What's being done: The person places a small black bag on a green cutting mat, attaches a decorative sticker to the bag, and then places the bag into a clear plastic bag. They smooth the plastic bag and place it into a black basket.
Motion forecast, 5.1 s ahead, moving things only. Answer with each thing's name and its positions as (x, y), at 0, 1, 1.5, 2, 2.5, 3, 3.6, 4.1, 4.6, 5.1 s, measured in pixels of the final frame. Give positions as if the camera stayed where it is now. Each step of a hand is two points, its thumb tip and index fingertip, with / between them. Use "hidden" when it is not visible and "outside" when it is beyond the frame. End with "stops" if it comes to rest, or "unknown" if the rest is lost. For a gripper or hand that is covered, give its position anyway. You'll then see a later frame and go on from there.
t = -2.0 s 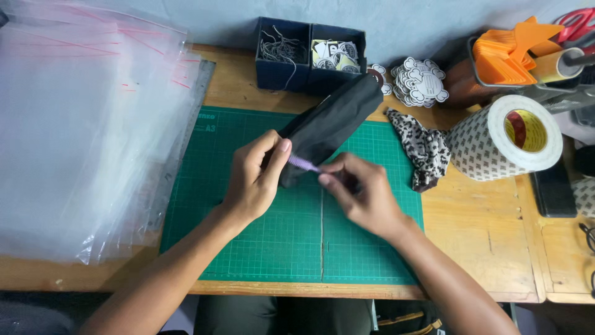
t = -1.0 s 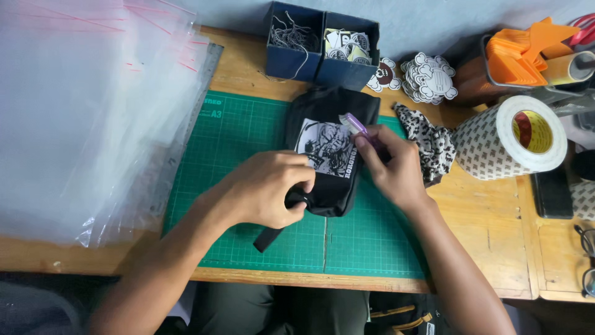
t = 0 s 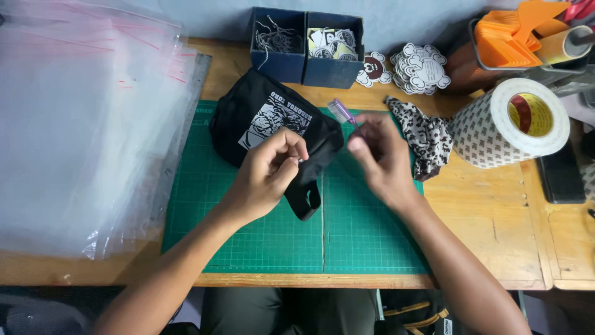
black bag with printed patch: (274, 126) (272, 129) (273, 128) (284, 134) (299, 126) (300, 120) (287, 120) (279, 124) (287, 132) (299, 163)
purple toothbrush: (351, 121) (348, 157) (342, 156) (352, 135) (366, 122) (323, 172) (344, 138) (354, 134) (323, 165) (357, 192)
left hand: (295, 161)/(305, 158) (295, 168)/(300, 166) (313, 158)/(307, 169) (338, 203)/(297, 172) (299, 170)/(290, 168) (298, 159)/(294, 162) (288, 150)/(287, 155) (289, 147)/(289, 150) (293, 155)/(299, 154) (262, 138)/(292, 146)
right hand: (352, 139)/(354, 120) (334, 153)/(335, 136) (329, 158)/(337, 141) (345, 145)/(352, 157) (357, 134)/(367, 145) (332, 168)/(337, 177) (353, 136)/(356, 145) (361, 135)/(357, 149) (326, 164)/(330, 174) (323, 188)/(339, 135)

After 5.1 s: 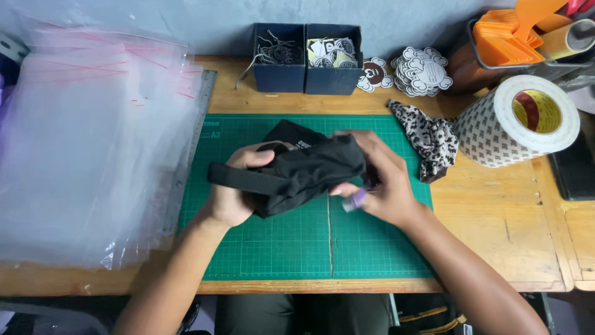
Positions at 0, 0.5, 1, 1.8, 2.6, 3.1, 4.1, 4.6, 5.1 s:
black bag with printed patch: (302, 169) (332, 128) (319, 166) (354, 140) (323, 158) (326, 158) (327, 154) (324, 162) (318, 160)
purple toothbrush: (360, 195) (418, 113) (334, 168) (350, 155) (366, 139) (387, 126) (326, 148) (364, 123) (379, 128)
left hand: (265, 147)/(295, 154) (277, 140)/(277, 132) (269, 151)/(279, 167) (304, 170)/(296, 176) (266, 182)/(256, 185) (271, 171)/(259, 176) (268, 168)/(264, 177) (268, 179)/(253, 189) (263, 178)/(247, 182)
right hand: (326, 193)/(340, 141) (384, 118)/(389, 144) (344, 164)/(343, 170) (371, 162)/(365, 154) (386, 146)/(380, 140) (405, 134)/(406, 131) (343, 154)/(343, 152) (380, 128)/(381, 125) (395, 131)/(397, 132)

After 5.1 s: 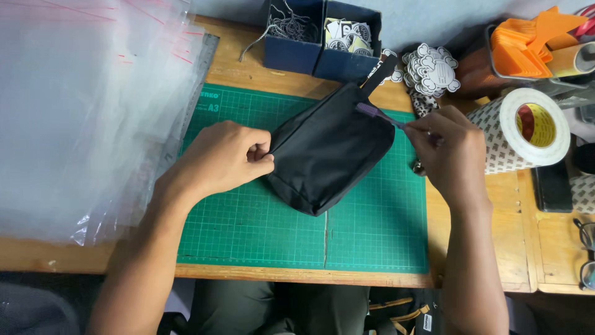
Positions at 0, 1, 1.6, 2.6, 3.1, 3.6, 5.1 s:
black bag with printed patch: (327, 149) (262, 149) (317, 174) (314, 211) (295, 185) (313, 215) (303, 222)
purple toothbrush: (394, 123) (382, 135) (392, 139) stops
left hand: (266, 161)/(250, 164) (212, 141)/(194, 154) (296, 135)/(280, 102) (313, 139)/(311, 143) (274, 107)/(274, 117) (311, 138)/(310, 146) (319, 142)/(305, 146)
right hand: (407, 128)/(409, 130) (390, 131)/(391, 131) (353, 156)/(343, 129) (351, 149)/(350, 144) (347, 176)/(347, 185) (319, 189)/(314, 178) (310, 203)/(326, 208)

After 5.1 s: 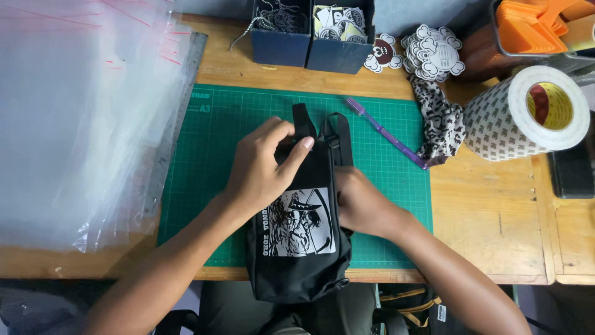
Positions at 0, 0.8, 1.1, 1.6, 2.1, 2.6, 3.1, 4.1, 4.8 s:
black bag with printed patch: (297, 221) (296, 205) (292, 214) (288, 225) (286, 231) (292, 204) (286, 195) stops
black shoulder strap: (338, 140) (363, 159) (372, 165) (361, 159) (355, 160) (341, 139) (334, 129) (340, 129) (344, 134)
left hand: (308, 139)/(296, 144) (290, 126)/(275, 131) (302, 137)/(287, 131) (306, 150)/(301, 144) (308, 150)/(306, 149) (299, 120)/(284, 125) (299, 116)/(285, 116) (293, 121)/(287, 120) (297, 118)/(287, 113)
right hand: (305, 202)/(321, 206) (372, 154)/(347, 119) (363, 133)/(349, 118) (341, 144)/(339, 125) (328, 146)/(335, 118) (312, 138)/(316, 111) (306, 126)/(313, 99) (305, 128)/(309, 107) (320, 130)/(318, 110)

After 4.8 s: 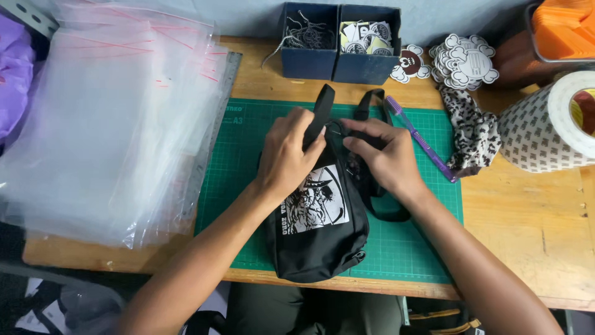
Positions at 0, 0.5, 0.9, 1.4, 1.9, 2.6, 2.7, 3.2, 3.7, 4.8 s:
black bag with printed patch: (314, 203) (300, 193) (285, 182) (275, 160) (280, 151) (278, 150) (279, 150) (281, 150) (287, 155) (306, 225)
black shoulder strap: (370, 144) (357, 143) (348, 138) (336, 124) (340, 104) (338, 100) (338, 99) (339, 101) (357, 101) (338, 117)
left hand: (323, 130)/(314, 125) (293, 113)/(260, 93) (360, 262)/(353, 213) (339, 226)/(331, 196) (348, 184)/(345, 174) (340, 171)/(340, 158) (342, 169)/(341, 156) (339, 167)/(340, 153) (349, 183)/(351, 162) (299, 147)/(286, 139)
right hand: (346, 141)/(344, 122) (380, 157)/(377, 141) (365, 180)/(360, 168) (374, 155)/(379, 144) (373, 150)/(367, 137) (354, 164)/(343, 149) (353, 164)/(342, 146) (351, 165)/(336, 149) (393, 158)/(370, 157) (391, 142)/(390, 125)

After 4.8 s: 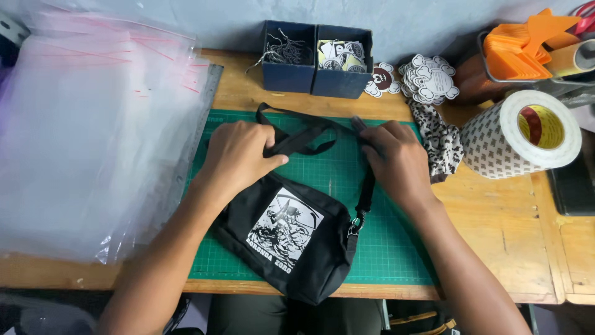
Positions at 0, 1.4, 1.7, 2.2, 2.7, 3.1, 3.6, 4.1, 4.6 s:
black shoulder strap: (316, 128) (288, 97) (289, 97) (306, 124) (308, 123) (308, 134) (311, 148) (317, 128) (320, 125)
left hand: (278, 157)/(266, 149) (211, 122)/(216, 117) (214, 105)/(223, 107) (294, 170)/(299, 158) (303, 177)/(313, 170) (295, 159)/(299, 156) (292, 151)/(277, 166) (272, 122)/(269, 138) (268, 122)/(271, 117)
right hand: (365, 152)/(365, 136) (391, 120)/(384, 109) (376, 129)/(372, 117) (349, 142)/(345, 134) (349, 160)/(319, 145) (323, 169)/(327, 147) (329, 155)/(330, 152) (350, 145)/(346, 137) (350, 147)/(351, 139)

